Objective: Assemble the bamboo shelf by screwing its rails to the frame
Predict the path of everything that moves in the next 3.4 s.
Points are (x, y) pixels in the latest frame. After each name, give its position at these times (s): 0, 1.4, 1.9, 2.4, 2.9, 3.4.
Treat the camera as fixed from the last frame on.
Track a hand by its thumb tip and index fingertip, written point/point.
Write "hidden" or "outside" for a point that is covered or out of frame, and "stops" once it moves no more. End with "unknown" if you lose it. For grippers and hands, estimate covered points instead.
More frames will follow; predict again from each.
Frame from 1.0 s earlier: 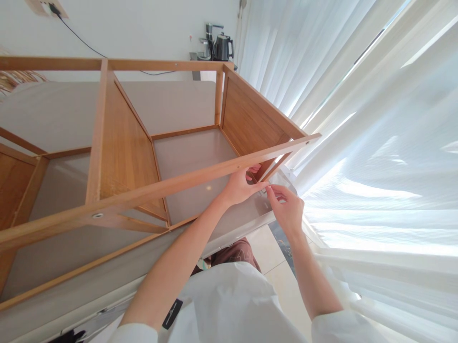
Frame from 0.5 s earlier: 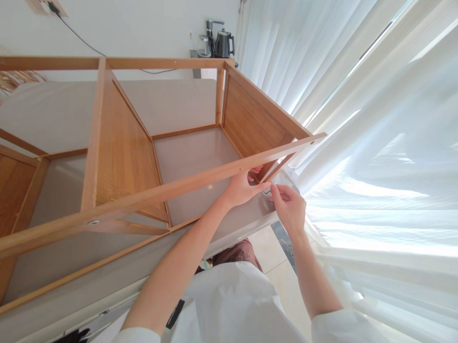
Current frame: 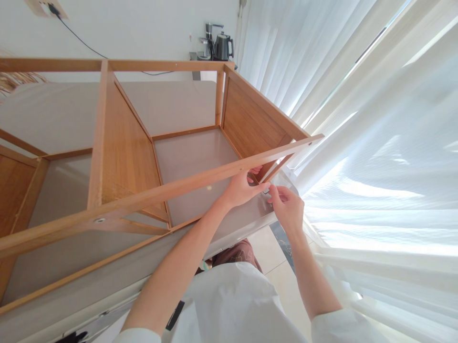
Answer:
left hand: (270, 184)/(263, 169) (269, 184)/(263, 169) (269, 184)/(263, 170) (260, 168)/(260, 169) (247, 192)/(249, 187) (236, 203)/(236, 203)
right hand: (272, 185)/(269, 192) (272, 185)/(271, 188) (272, 186)/(270, 189) (283, 184)/(278, 192) (260, 187)/(266, 182) (258, 184)/(260, 186)

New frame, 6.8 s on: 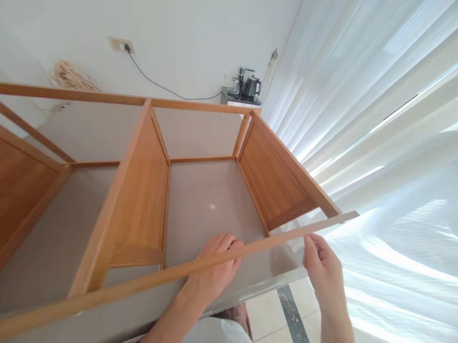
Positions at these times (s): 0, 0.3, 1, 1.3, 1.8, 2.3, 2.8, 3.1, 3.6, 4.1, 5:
bamboo shelf frame: (140, 191) (142, 195) (140, 204) (146, 205) (146, 205) (144, 204) (146, 201) (146, 204) (143, 202) (150, 186) (169, 174)
metal hex key: hidden hidden hidden (362, 241) (372, 248) (375, 239) (350, 231) (343, 229) (342, 228) (339, 228) (334, 228)
left hand: (236, 253)/(239, 252) (256, 269)/(259, 262) (341, 231)/(339, 214) (348, 225)/(336, 222) (343, 225)/(338, 220) (341, 221)/(332, 216) (334, 219)/(334, 215) (332, 220)/(336, 215) (330, 219)/(331, 216) (333, 226)/(322, 218) (330, 224)/(337, 215)

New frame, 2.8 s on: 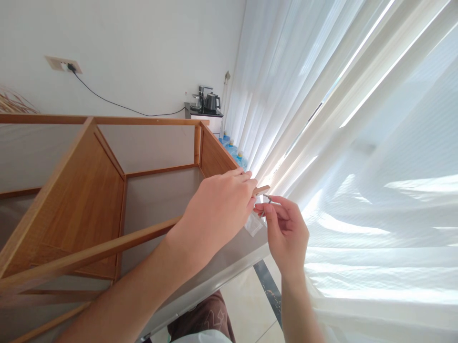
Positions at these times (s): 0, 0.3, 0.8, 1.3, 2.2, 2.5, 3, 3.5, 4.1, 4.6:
bamboo shelf frame: (82, 207) (81, 209) (79, 209) (87, 193) (107, 180) (108, 181) (104, 181) (98, 181) (91, 177) (92, 177)
metal hex key: (268, 201) (264, 201) (263, 200) (263, 202) (261, 202) (261, 203) (260, 203) (260, 201) (255, 208) (274, 193)
left hand: (251, 193)/(254, 191) (251, 195)/(256, 191) (250, 194)/(253, 193) (250, 198)/(246, 196) (246, 197)/(255, 190) (247, 198)/(258, 190) (249, 198)/(260, 190) (248, 198)/(259, 190) (246, 205)/(258, 191) (240, 205)/(257, 188)
right hand: (268, 207)/(269, 199) (265, 206)/(264, 204) (264, 207)/(263, 204) (262, 207)/(262, 205) (259, 212)/(260, 207) (259, 212)/(260, 208) (258, 211)/(258, 208) (259, 209)/(258, 207) (257, 208)/(258, 201) (262, 198)/(258, 203)

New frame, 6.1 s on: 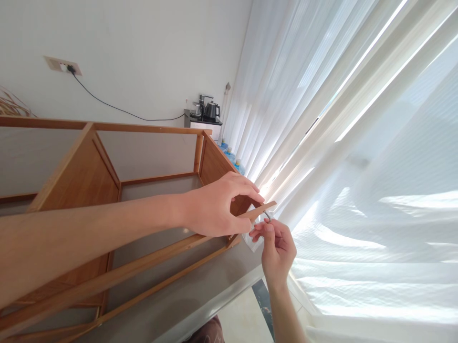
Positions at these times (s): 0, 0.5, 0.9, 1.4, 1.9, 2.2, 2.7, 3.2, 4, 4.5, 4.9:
left hand: (250, 224)/(265, 205) (251, 224)/(267, 208) (252, 225)/(267, 209) (251, 226)/(265, 209) (255, 227)/(268, 209) (251, 225)/(266, 208) (254, 221)/(268, 206) (255, 209)/(264, 203) (259, 220)/(257, 192) (265, 213)/(258, 192) (265, 211)/(258, 191)
right hand: (269, 225)/(265, 223) (261, 235)/(263, 232) (258, 232)/(257, 233) (258, 230)/(255, 230) (264, 219)/(267, 222) (282, 203)/(282, 211) (278, 215)/(276, 213) (276, 214)/(274, 215) (272, 216)/(262, 227) (272, 220)/(250, 232) (272, 220)/(271, 218)

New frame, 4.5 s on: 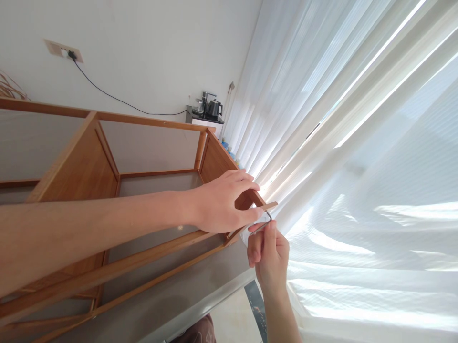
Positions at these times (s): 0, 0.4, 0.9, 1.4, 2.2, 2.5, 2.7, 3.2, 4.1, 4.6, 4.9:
bamboo shelf frame: (89, 188) (89, 187) (89, 187) (90, 187) (90, 189) (88, 190) (89, 190) (92, 186) (84, 182) (77, 183) (76, 183)
left hand: (267, 214)/(260, 193) (267, 212)/(260, 192) (268, 213)/(259, 192) (265, 213)/(260, 192) (268, 213)/(260, 192) (262, 205)/(260, 192) (262, 212)/(259, 191) (260, 221)/(259, 191) (259, 201)/(268, 206) (254, 202)/(264, 205) (251, 201)/(265, 205)
right hand: (272, 221)/(249, 232) (272, 221)/(271, 219) (270, 219)/(267, 217) (260, 225)/(268, 218) (253, 226)/(267, 217) (271, 214)/(268, 215) (281, 205)/(274, 211) (278, 206)/(277, 212) (266, 225)/(269, 227) (266, 223)/(264, 228) (263, 221)/(265, 218)

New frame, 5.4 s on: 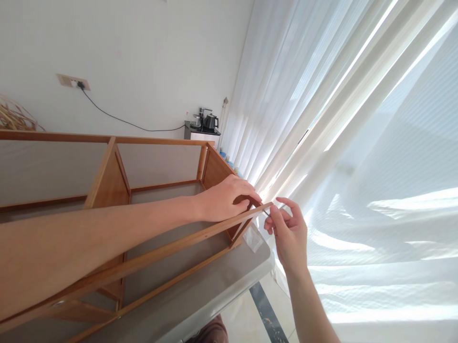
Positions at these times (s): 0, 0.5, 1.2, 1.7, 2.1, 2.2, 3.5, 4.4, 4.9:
metal hex key: (268, 214) (274, 218) (268, 217) (260, 221) (272, 212) (278, 207) (260, 222) (277, 207) (269, 213)
right hand: (273, 207)/(275, 203) (271, 217)/(272, 216) (269, 221)/(272, 218) (261, 222)/(263, 215) (266, 216)/(264, 218) (268, 212)/(269, 208) (264, 214)/(266, 218) (271, 213)/(272, 209) (271, 214)/(274, 213)

